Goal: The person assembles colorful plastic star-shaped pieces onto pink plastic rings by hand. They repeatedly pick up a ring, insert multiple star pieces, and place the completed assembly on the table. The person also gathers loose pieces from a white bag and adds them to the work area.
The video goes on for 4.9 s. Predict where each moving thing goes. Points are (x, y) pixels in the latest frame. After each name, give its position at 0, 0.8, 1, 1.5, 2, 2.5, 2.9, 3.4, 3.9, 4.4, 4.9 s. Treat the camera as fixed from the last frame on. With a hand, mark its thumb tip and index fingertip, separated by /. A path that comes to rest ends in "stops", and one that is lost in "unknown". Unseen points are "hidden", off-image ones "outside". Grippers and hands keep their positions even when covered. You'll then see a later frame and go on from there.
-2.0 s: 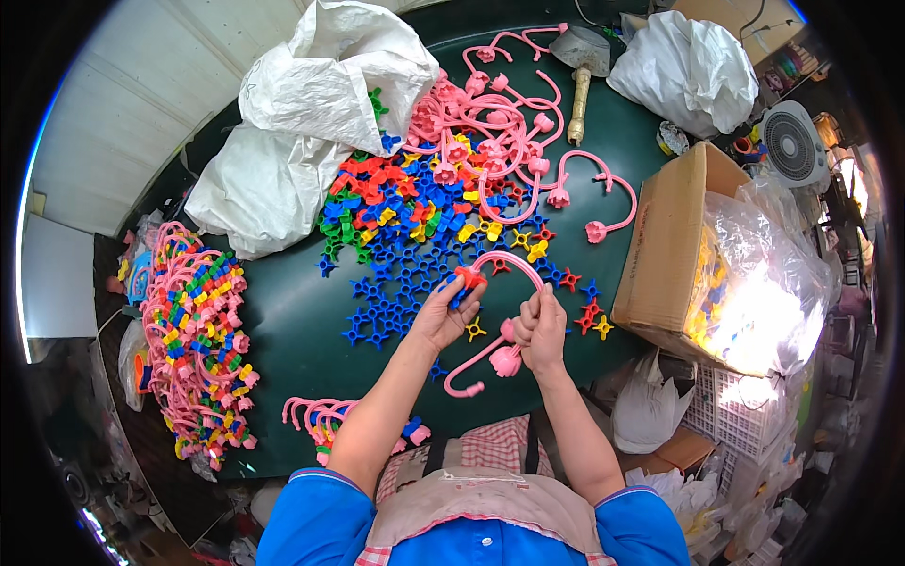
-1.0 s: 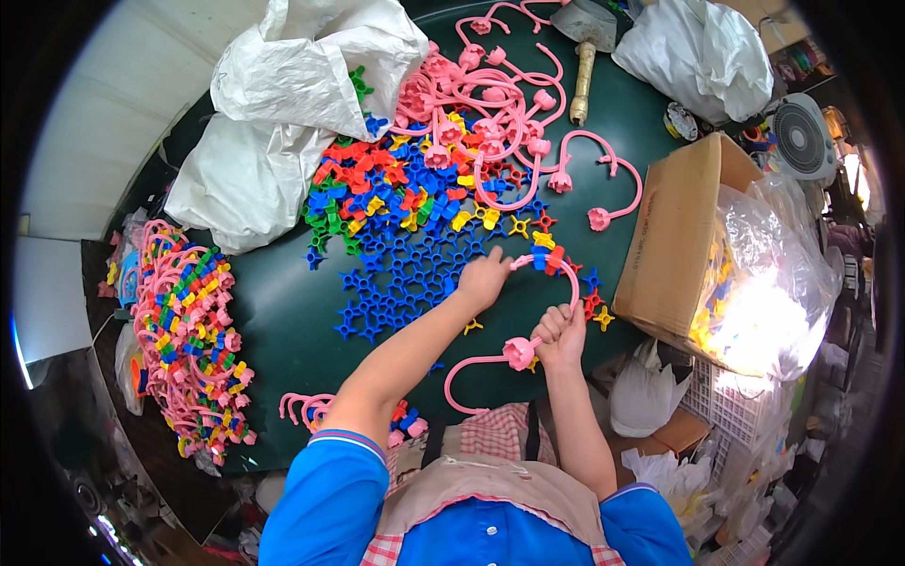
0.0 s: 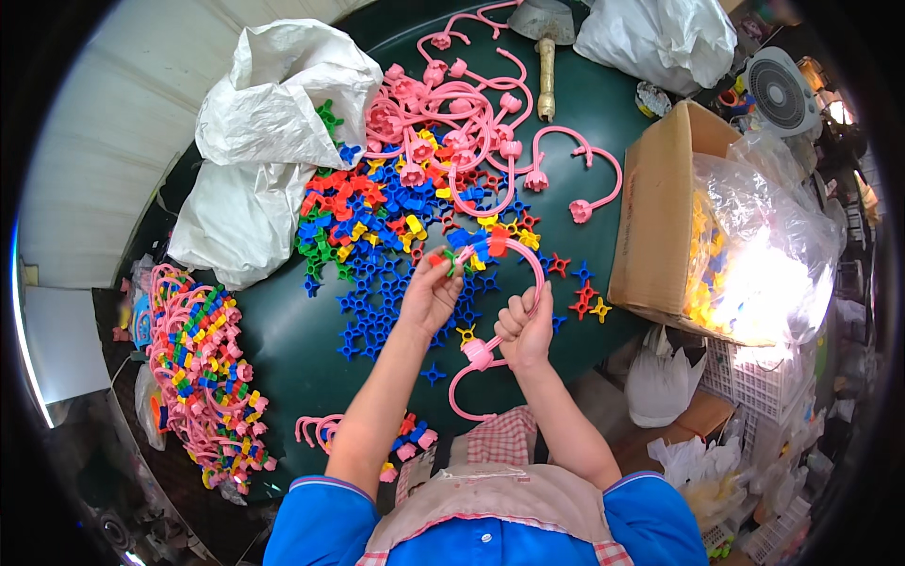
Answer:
pink plastic hook ring: (536, 265) (384, 391) (330, 433) (347, 424) hidden hidden hidden hidden hidden hidden hidden
pink plastic hook ring: (455, 382) (458, 375) (460, 371) (541, 310) (564, 308) (548, 312) (537, 297) (444, 261) (442, 299) (492, 325) (507, 231)
green star piece: (452, 262) (395, 387) (387, 411) (375, 450) hidden hidden hidden hidden hidden hidden hidden
blue star piece: (433, 374) (433, 374) (433, 374) (433, 374) (447, 362) hidden hidden hidden hidden hidden (471, 224)
yellow star piece: (465, 335) (465, 335) (465, 335) (465, 335) (465, 335) (435, 325) (410, 316) (377, 304) (378, 308) (463, 303) (490, 223)
yellow star piece: (533, 363) (533, 363) (533, 363) (499, 340) (472, 306) stops
green star piece: hidden hidden hidden hidden hidden hidden hidden (395, 293) (396, 296) (490, 311) (519, 243)
left hand: (444, 261)/(441, 246) (401, 404)/(363, 350) (356, 446)/(319, 389) (331, 427)/(329, 412) (447, 366)/(449, 355) (469, 325)/(473, 316) (357, 277)/(357, 269) (386, 296)/(390, 285) (389, 307)/(396, 283) (459, 301)/(458, 265) (437, 253)/(437, 244)
right hand: (549, 283)/(533, 313) (485, 371)/(482, 354) (490, 358)/(484, 351) (523, 331)/(519, 328) (541, 331)/(533, 328) (545, 337)/(536, 336) (552, 317)/(539, 321) (467, 279)/(460, 303) (458, 315)/(454, 337) (499, 317)/(494, 340) (526, 251)/(512, 273)

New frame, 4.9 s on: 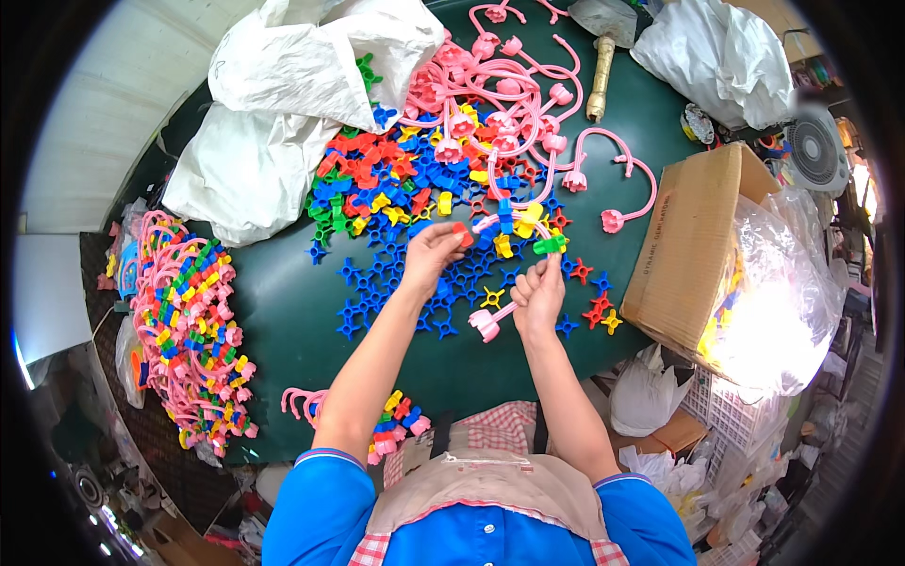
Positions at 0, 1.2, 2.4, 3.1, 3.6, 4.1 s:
pink plastic hook ring: (539, 229) (331, 401) hidden hidden hidden hidden
pink plastic hook ring: hidden (565, 156) (514, 375) stops
yellow star piece: (492, 297) (492, 297) (439, 355) (491, 376) (441, 343) (434, 326)
blue star piece: hidden hidden hidden (585, 347) (546, 389) (521, 446)
left hand: (459, 238)/(460, 228) (324, 413)/(323, 396) (441, 355)/(443, 343) (483, 372)/(489, 363) (436, 341)/(441, 332) (432, 327)/(437, 319)
right hand: (556, 254)/(538, 275) (582, 189)/(574, 173) (436, 277)/(439, 266) (588, 347)/(588, 346) (561, 389)/(548, 382) (534, 442)/(530, 444)

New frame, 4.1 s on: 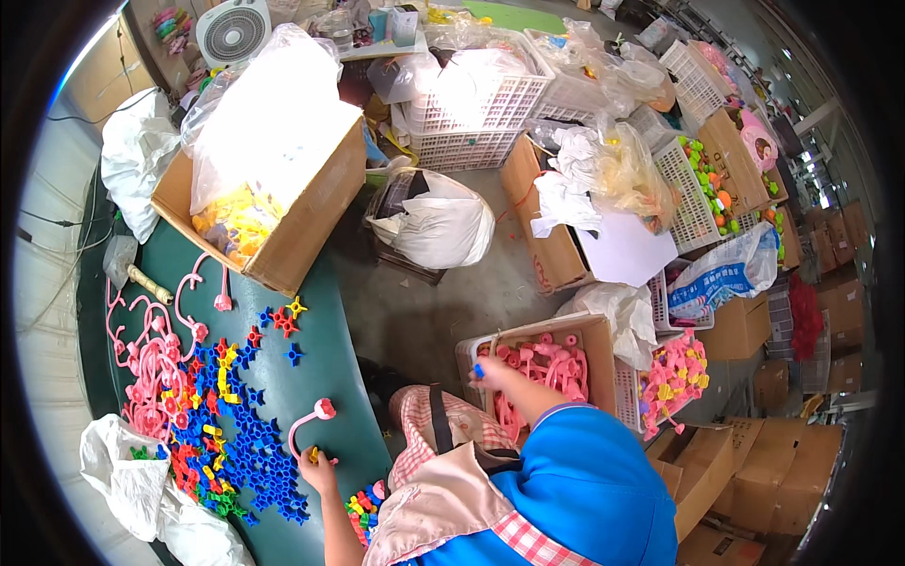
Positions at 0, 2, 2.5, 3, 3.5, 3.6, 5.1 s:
pink plastic hook ring: (296, 424) (270, 365) (289, 303) (210, 423) (262, 430) (254, 424) (320, 507)
pink plastic hook ring: (223, 276) (223, 276) (223, 276) (223, 276) (223, 276) (223, 276) (205, 300)
yellow star piece: (312, 454) hidden hidden (257, 465) (271, 467) (261, 460) (320, 502)
blue star piece: (478, 371) hidden hidden (255, 451) (271, 429) (262, 422) (347, 491)
red star piece: hidden (256, 337) (261, 375) (254, 443) (275, 419) (266, 412) (350, 491)
green star piece: hidden hidden hidden hidden hidden (238, 502) (333, 493)
left hand: (319, 453)/(315, 447) (270, 383)/(266, 376) (263, 380)/(260, 373) (251, 450)/(250, 440) (242, 493)/(231, 494) (249, 491)/(238, 490) (328, 514)/(322, 512)
right hand: (476, 356)/(477, 360) (306, 368)/(306, 374) (309, 303)/(312, 305) (236, 400)/(250, 416) (280, 407)/(292, 420) (272, 401)/(283, 415) (221, 310)/(217, 302)

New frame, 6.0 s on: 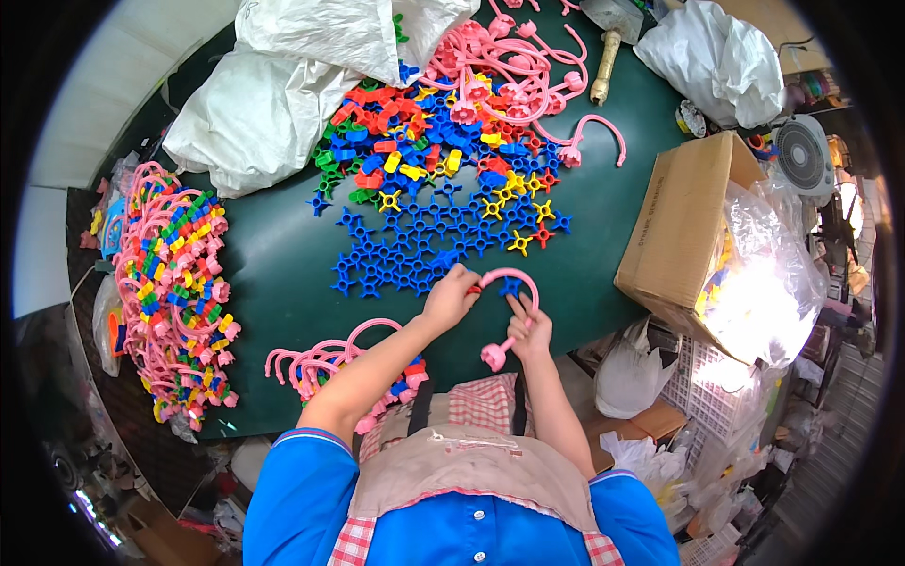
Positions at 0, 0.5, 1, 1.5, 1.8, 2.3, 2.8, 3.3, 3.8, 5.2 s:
pink plastic hook ring: (529, 283) (567, 293) (580, 259) (453, 280) (463, 236) (449, 214) (449, 232) (368, 331) (354, 344) hidden
bunch of assembled pink rings with stars: (332, 368) (332, 368) (332, 368) (332, 368) (332, 368) (332, 368) (332, 368) (332, 368) (288, 441) (161, 380)
red star piece: (474, 289) (479, 268) (485, 245) (424, 280) (437, 236) (438, 207) (439, 210) (356, 311) hidden hidden
blue star piece: (511, 286) (506, 264) (500, 243) (445, 278) (455, 235) (444, 216) (440, 238) (348, 332) hidden hidden
yellow star piece: (519, 242) (519, 242) (506, 251) (465, 287) (481, 246) (486, 221) (491, 227) (396, 299) (414, 350) hidden
green star piece: hidden hidden hidden hidden hidden hidden (402, 223) (340, 323) hidden hidden
left hand: (476, 295)/(477, 278) (503, 286)/(508, 277) (507, 254)/(509, 246) (394, 212)/(387, 198) (374, 208)/(368, 200) (374, 212)/(372, 197) (397, 222)/(400, 219) (326, 301)/(342, 304) (271, 401)/(271, 394) (162, 360)/(143, 348)
right hand: (532, 308)/(522, 296) (565, 317)/(561, 318) (585, 281)/(571, 303) (477, 288)/(480, 318) (494, 249)/(494, 280) (498, 225)/(492, 260) (502, 234)/(491, 269) (405, 299)/(409, 322) (382, 324)/(378, 318) (189, 320)/(177, 303)

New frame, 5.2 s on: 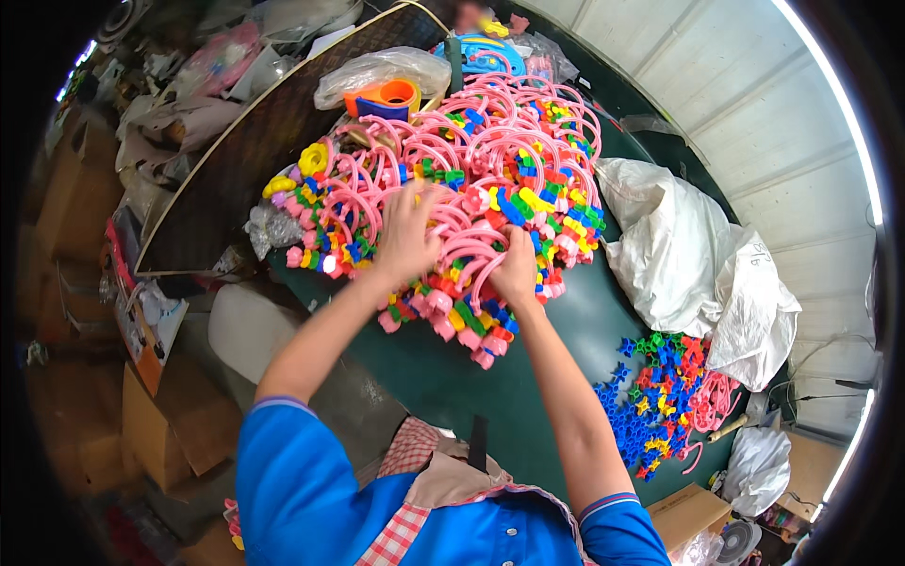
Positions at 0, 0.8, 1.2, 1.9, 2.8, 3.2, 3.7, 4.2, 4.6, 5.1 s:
bunch of assembled pink rings with stars: (455, 276) (479, 280) (506, 314) hidden hidden hidden hidden hidden hidden hidden
white woven sack with red print: (696, 269) (696, 269) (696, 269) (701, 266) (630, 214) (604, 206) (638, 227) (719, 266) (744, 342) (731, 327)
small bunch of bare pink hook rings: hidden hidden hidden (728, 315) (722, 293) (703, 306) (714, 401) hidden hidden hidden
left hand: (439, 237)/(449, 203) (471, 311)/(479, 262) (483, 364)/(489, 340) (700, 379)/(723, 348) (627, 203)/(627, 176) (602, 191)/(601, 166) (625, 208)/(622, 186) (741, 244)/(748, 217) (727, 355)/(746, 340) (721, 425)/(749, 411)
right hand: (488, 254)/(505, 233) (499, 321)/(536, 293) (650, 428)/(661, 427) (697, 324)/(707, 316) (721, 317)/(731, 304) (694, 318)/(702, 301) (715, 409)/(723, 382) (741, 298)/(740, 286) (755, 404)/(754, 398) (711, 299)/(706, 288)

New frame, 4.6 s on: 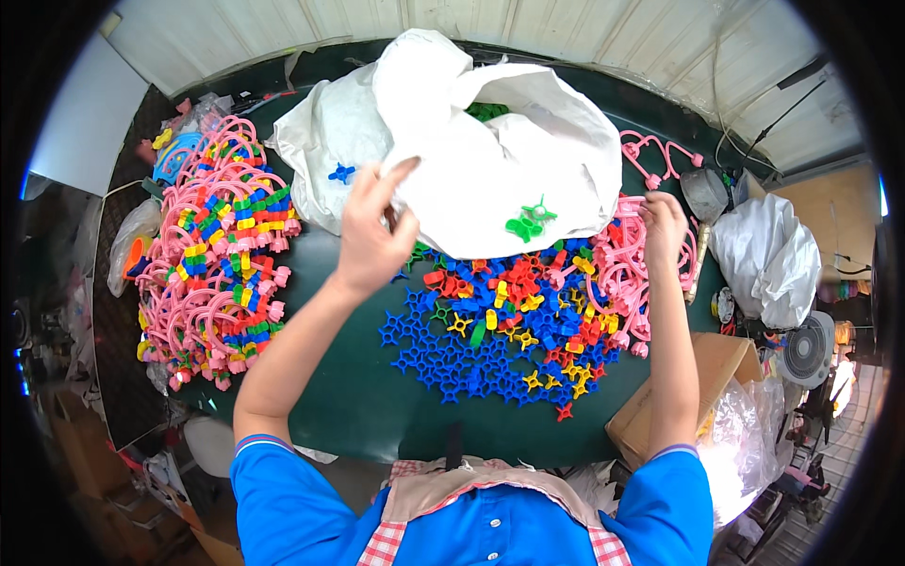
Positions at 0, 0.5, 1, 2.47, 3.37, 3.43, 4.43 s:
white woven sack with red print: (460, 156) (435, 163) (428, 175) (435, 191) (470, 233) (460, 229) (390, 127)
handful of green star pieces: hidden hidden hidden hidden (601, 348) (595, 353) (550, 379)
left hand: (401, 208)/(414, 162) (464, 312)/(494, 257) (465, 274)/(466, 228) (386, 266)/(376, 238) (379, 190)/(390, 153) (336, 169)/(343, 135) (85, 113)/(110, 67)
right hand: (649, 198)/(638, 193) (454, 140)/(450, 134) (434, 159)/(433, 147) (485, 199)/(496, 170) (596, 352)/(616, 330) (588, 365)/(608, 344) (570, 93)/(560, 98)

